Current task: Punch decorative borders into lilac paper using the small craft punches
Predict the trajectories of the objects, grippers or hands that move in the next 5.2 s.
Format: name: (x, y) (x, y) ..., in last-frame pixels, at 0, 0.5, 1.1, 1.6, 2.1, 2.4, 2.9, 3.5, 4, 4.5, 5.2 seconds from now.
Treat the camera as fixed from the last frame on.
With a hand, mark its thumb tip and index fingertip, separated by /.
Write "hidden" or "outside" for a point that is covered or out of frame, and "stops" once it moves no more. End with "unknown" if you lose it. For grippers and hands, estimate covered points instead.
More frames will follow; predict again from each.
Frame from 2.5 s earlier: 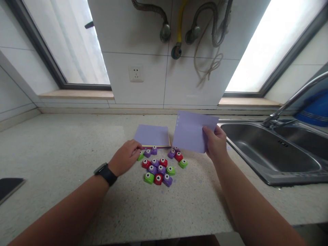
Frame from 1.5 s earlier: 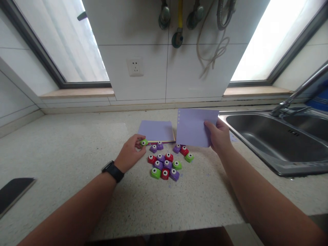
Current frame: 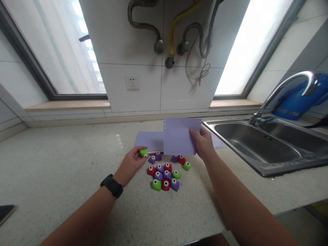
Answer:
lilac paper sheet: (181, 136) (177, 144) (174, 144) (168, 146) (161, 133) (168, 133) (154, 134) (135, 148) (134, 153) (133, 155) (131, 157)
green craft punch: (144, 152) (148, 155) (151, 154) (154, 153) (155, 146) (161, 152) (168, 144) (176, 139) (175, 136) (174, 140) (174, 142)
left hand: (149, 157)/(147, 149) (151, 162)/(150, 151) (154, 159)/(153, 151) (155, 158)/(155, 149) (155, 154)/(156, 142) (156, 159)/(162, 148) (153, 154)/(152, 140) (144, 160)/(153, 152) (130, 153)/(122, 147) (132, 154)/(121, 146) (130, 152)/(123, 151)
right hand: (190, 129)/(190, 126) (186, 135)/(186, 132) (183, 137)/(183, 132) (176, 142)/(178, 137) (170, 152)/(172, 151) (157, 159)/(162, 154) (165, 151)/(168, 140) (173, 142)/(174, 134) (177, 136)/(177, 133) (173, 144)/(172, 136) (170, 147)/(170, 140)

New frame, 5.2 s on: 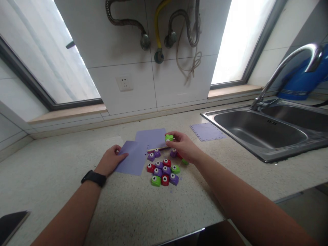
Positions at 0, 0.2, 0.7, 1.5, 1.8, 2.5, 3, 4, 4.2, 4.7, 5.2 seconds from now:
lilac paper sheet: (131, 157) (131, 151) (128, 143) (144, 153) (144, 153) (144, 154) (144, 154) (143, 150) (143, 149) (140, 144) (144, 147)
green craft punch: (169, 138) (170, 137) (172, 139) (170, 142) (168, 143) (169, 146) (168, 145) (169, 140) stops
left hand: (129, 152)/(123, 152) (127, 147)/(126, 144) (121, 142)/(119, 138) (136, 148)/(135, 142) (135, 148)/(134, 142) (137, 148)/(135, 143) (137, 148)/(136, 143) (136, 147)/(134, 142) (138, 150)/(135, 141) (139, 152)/(136, 142) (139, 150)/(137, 144)
right hand: (165, 143)/(166, 136) (166, 141)/(166, 135) (166, 145)/(171, 139) (166, 149)/(167, 140) (163, 154)/(165, 140) (162, 154)/(162, 144) (162, 154)/(162, 143) (162, 144)/(166, 138) (164, 144)/(166, 137) stops

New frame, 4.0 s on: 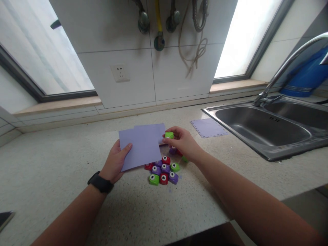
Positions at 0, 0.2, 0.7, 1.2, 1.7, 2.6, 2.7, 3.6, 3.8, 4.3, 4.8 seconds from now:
lilac paper sheet: (140, 147) (140, 145) (137, 140) (142, 143) (142, 144) (142, 144) (142, 144) (142, 145) stops
green craft punch: (169, 136) (168, 135) (169, 136) (167, 137) (165, 138) (163, 143) (163, 143) (163, 144) stops
left hand: (133, 143)/(131, 137) (135, 146)/(132, 137) (136, 149)/(133, 138) (135, 147)/(134, 140) (137, 148)/(135, 143) (135, 148)/(134, 140) (135, 148)/(134, 140) (136, 149)/(134, 141) stops
right hand: (162, 141)/(165, 133) (163, 140)/(166, 133) (164, 140)/(166, 134) (164, 139)/(165, 134) (163, 140)/(164, 136) (159, 147)/(161, 141) (159, 147)/(161, 141) (159, 149)/(162, 143) (160, 149)/(162, 143) (160, 150)/(162, 142) (160, 151)/(165, 143)

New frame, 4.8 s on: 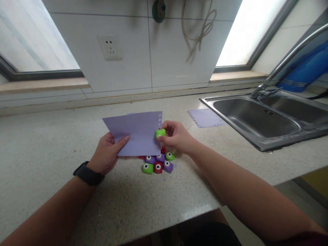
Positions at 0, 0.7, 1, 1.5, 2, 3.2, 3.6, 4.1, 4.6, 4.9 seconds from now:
lilac paper sheet: (136, 135) (136, 136) (137, 136) (136, 136) (135, 132) (125, 123) stops
green craft punch: (160, 134) (164, 134) (167, 136) (167, 137) (165, 130) (165, 122) (163, 125) (158, 138) (158, 139) (158, 141)
left hand: (130, 137)/(129, 130) (132, 140)/(131, 132) (133, 141)/(133, 134) (131, 142)/(131, 134) (131, 137)/(129, 130) (123, 131)/(120, 126) (119, 129)/(116, 123) (120, 129)/(117, 124) stops
right hand: (156, 139)/(161, 131) (159, 143)/(165, 130) (161, 145)/(169, 131) (161, 145)/(168, 133) (160, 139)/(163, 128) (162, 127)/(162, 119) (161, 129)/(161, 123) (157, 135)/(161, 140) (156, 139)/(157, 139) (158, 139)/(160, 141)

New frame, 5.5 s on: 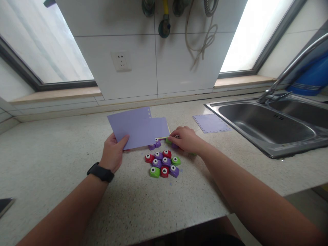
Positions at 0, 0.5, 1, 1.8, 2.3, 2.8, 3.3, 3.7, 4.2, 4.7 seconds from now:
lilac paper sheet: (133, 128) (133, 128) (133, 128) (135, 129) (137, 131) (139, 132) stops
red craft punch: (167, 154) (167, 154) (167, 153) (174, 124) (174, 124) (172, 130) (174, 135) (173, 134) (172, 139) (172, 143)
right hand: (169, 137)/(170, 140) (175, 125)/(175, 127) (166, 155)/(167, 152) (176, 123)/(177, 121) (172, 126)/(175, 121) (167, 136)/(170, 128) (171, 143)/(171, 132) (171, 142)/(170, 132) (170, 149)/(171, 135) (172, 152)/(170, 141)

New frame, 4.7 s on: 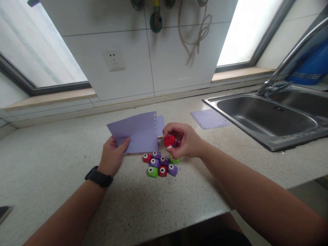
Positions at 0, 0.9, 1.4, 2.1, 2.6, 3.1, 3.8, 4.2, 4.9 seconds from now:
red craft punch: (169, 141) (163, 141) (164, 144) (166, 141) (164, 143) (163, 142) (169, 124) (170, 125) (167, 128)
right hand: (168, 150)/(166, 140) (163, 151)/(153, 138) (158, 161)/(154, 143) (159, 155)/(156, 140) (158, 158)/(155, 144) (158, 156)/(154, 141) (165, 129)/(164, 120) (167, 133)/(167, 120) (163, 137)/(164, 125)

